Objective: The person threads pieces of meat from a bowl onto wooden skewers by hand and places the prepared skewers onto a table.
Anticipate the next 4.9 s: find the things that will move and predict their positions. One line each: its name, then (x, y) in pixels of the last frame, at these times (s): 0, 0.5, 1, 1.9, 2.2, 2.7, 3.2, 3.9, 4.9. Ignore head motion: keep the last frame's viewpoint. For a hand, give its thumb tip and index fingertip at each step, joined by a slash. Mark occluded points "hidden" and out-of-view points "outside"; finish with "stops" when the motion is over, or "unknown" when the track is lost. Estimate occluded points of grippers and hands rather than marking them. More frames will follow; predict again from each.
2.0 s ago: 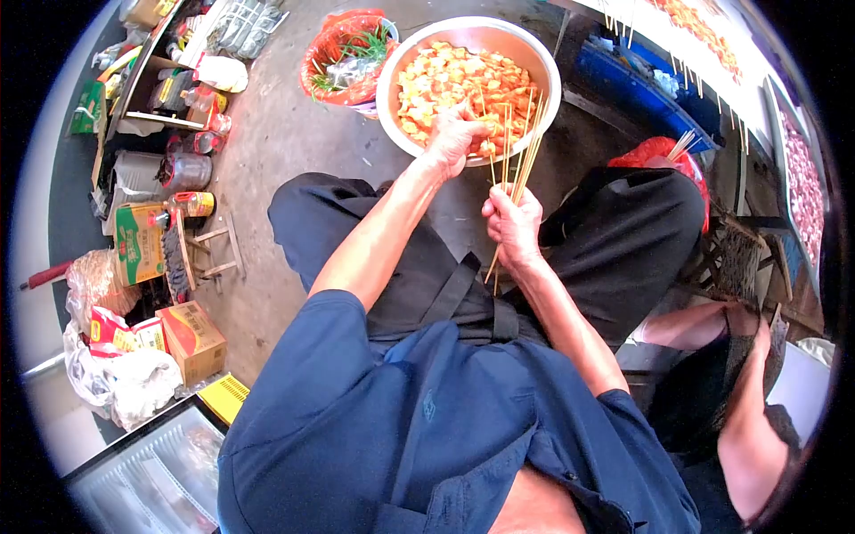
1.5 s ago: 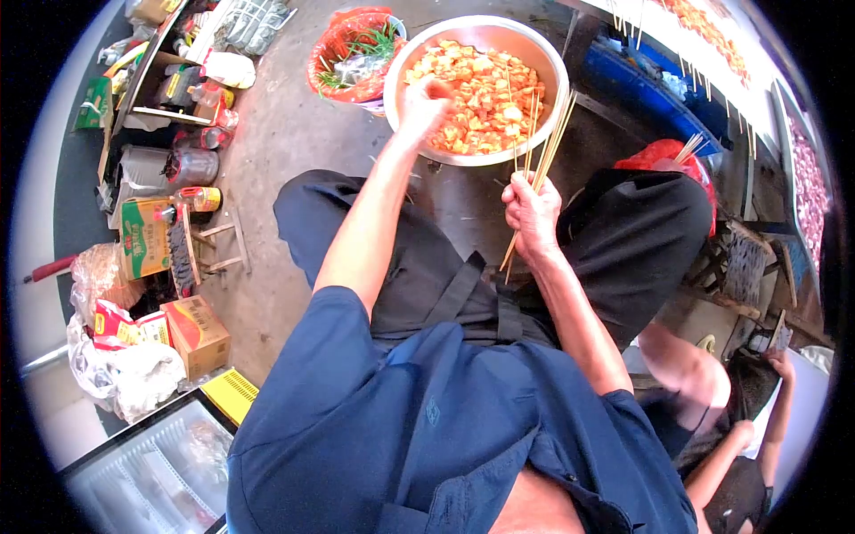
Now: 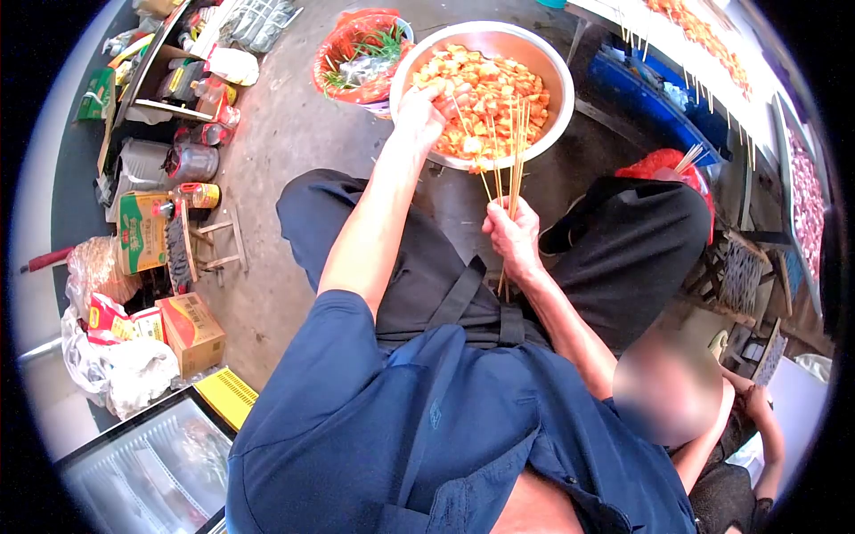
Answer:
wooden skewer with meat: (474, 151) (474, 153) (481, 158) (495, 148) (494, 148) (500, 146) (504, 149) (496, 146) (469, 149)
marinated meat piece: (445, 91) (445, 91) (461, 103) (486, 114) (490, 120) hidden hidden hidden hidden
marinated meat piece: hidden hidden hidden hidden hidden hidden hidden (460, 95) (443, 79)
left hand: (450, 80)/(450, 70) (446, 87)/(443, 78) (463, 100)/(460, 90) (492, 120)/(482, 115) (494, 122)/(486, 114) (450, 85)/(445, 86) (449, 120)/(445, 115) (459, 99)/(462, 96) (437, 73)/(434, 55)
right hand: (493, 207)/(493, 211) (493, 209)/(493, 212) (496, 211)/(495, 215) (502, 189)/(502, 193) (500, 192)/(499, 196) (503, 189)/(502, 195) (509, 197)/(507, 200) (505, 198)/(503, 201) (488, 207)/(489, 210)

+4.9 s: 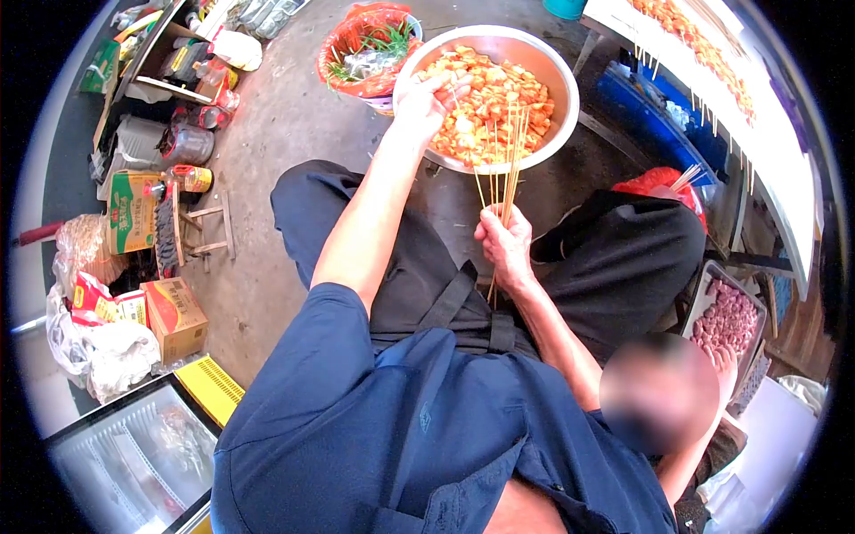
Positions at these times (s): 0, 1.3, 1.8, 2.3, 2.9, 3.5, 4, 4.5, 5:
bundle of wooden skewers: (509, 194) (514, 200) (513, 203) (512, 202) (516, 202) (525, 193) (531, 184) (527, 178) (526, 188)
wooden skewer with meat: (470, 152) (476, 159) (478, 161) (478, 162) (484, 157) (492, 149) (486, 141) outside (653, 12)
marinated meat piece: (450, 80) (463, 93) (467, 113) (467, 114) (476, 116) (486, 103) hidden hidden hidden
left hand: (445, 73)/(444, 55) (456, 86)/(456, 72) (470, 108)/(472, 101) (468, 109)/(464, 99) (478, 112)/(482, 105) (490, 106)/(489, 104) (500, 92)/(495, 79) outside outside
right hand: (486, 211)/(485, 215) (488, 219)/(488, 222) (489, 218)/(488, 223) (486, 219)/(486, 225) (492, 215)/(492, 219) (502, 207)/(500, 212) (514, 199)/(508, 205) (514, 198)/(503, 203) (513, 203)/(502, 200)

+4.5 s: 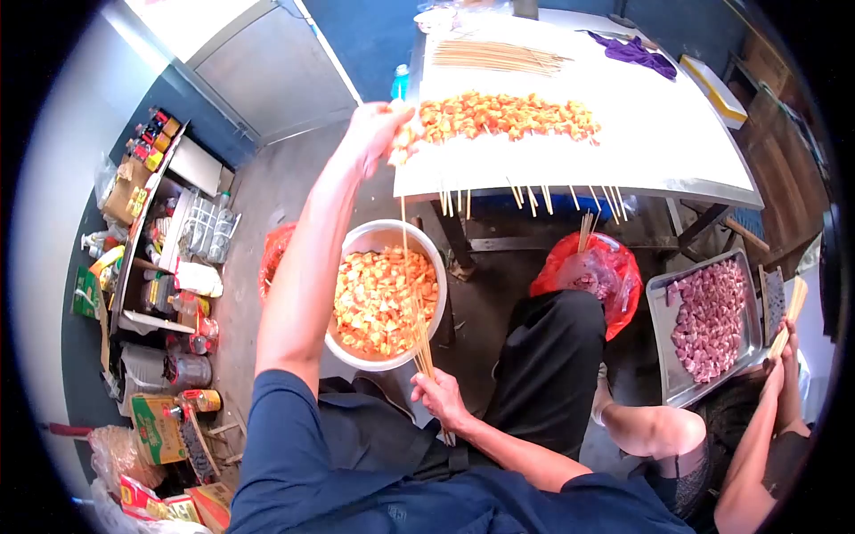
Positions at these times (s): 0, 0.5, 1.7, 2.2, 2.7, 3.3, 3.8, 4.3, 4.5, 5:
bundle of wooden skewers: (423, 354) (425, 362) (445, 379) (439, 379) stops
wooden skewer with meat: (402, 167) (440, 142) hidden hidden hidden hidden hidden hidden hidden hidden
left hand: (411, 111)/(408, 122) (444, 88)/(441, 84) (374, 322)/(376, 318) (364, 312)/(370, 309) (343, 317)/(340, 305) (370, 325)/(370, 319) (367, 319)/(366, 305) (374, 317)/(372, 307) (380, 321)/(379, 308) (373, 312)/(375, 301)
right hand: (418, 376)/(415, 381) (418, 380)/(412, 380) (434, 401)/(431, 398) stops

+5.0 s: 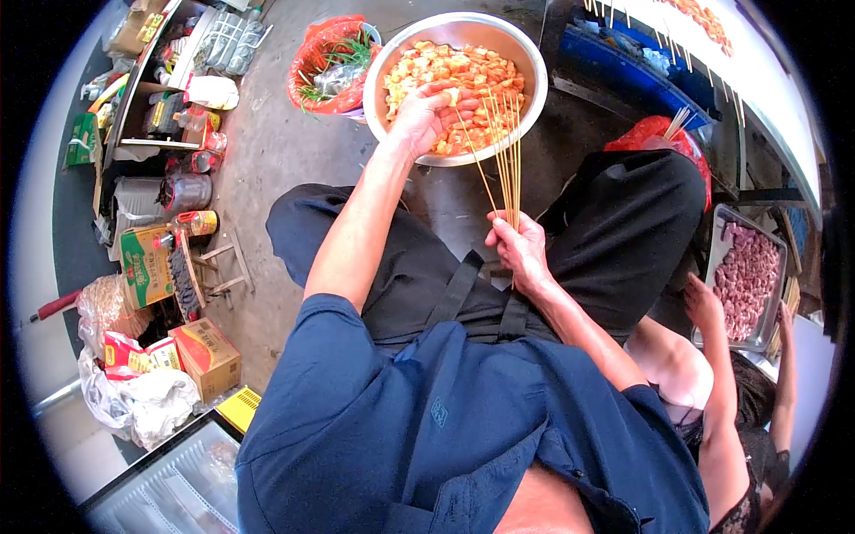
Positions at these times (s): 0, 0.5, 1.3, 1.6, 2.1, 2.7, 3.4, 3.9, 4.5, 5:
bundle of wooden skewers: (512, 194) (514, 192) (511, 193) (511, 192) (512, 193) (513, 197) (509, 191) (515, 194) (523, 174) (515, 153)
single wooden skewer: (478, 163) (478, 159) (477, 160) (477, 161) (479, 161) (481, 169) (477, 164) (479, 169) (488, 148) (487, 128)
marinated meat piece: (452, 97) (451, 98) (454, 98) (450, 98) (456, 98) (462, 110) (456, 104) (463, 113) (483, 127) (490, 131)
left hand: (452, 96)/(455, 86) (449, 95)/(450, 87) (452, 95)/(458, 88) (448, 94)/(452, 86) (452, 92)/(455, 84) (463, 104)/(472, 103) (456, 98)/(453, 92) (465, 109)/(459, 102) (486, 117)/(479, 117) (490, 123)/(482, 123)
right hand: (497, 221)/(491, 218) (498, 219)/(491, 217) (497, 219)/(490, 217) (496, 219)/(490, 216) (497, 219)/(491, 217) (496, 225)/(490, 224) (494, 215)/(487, 216) (494, 222)/(490, 222) (495, 189)/(490, 190) (487, 166)/(483, 166)

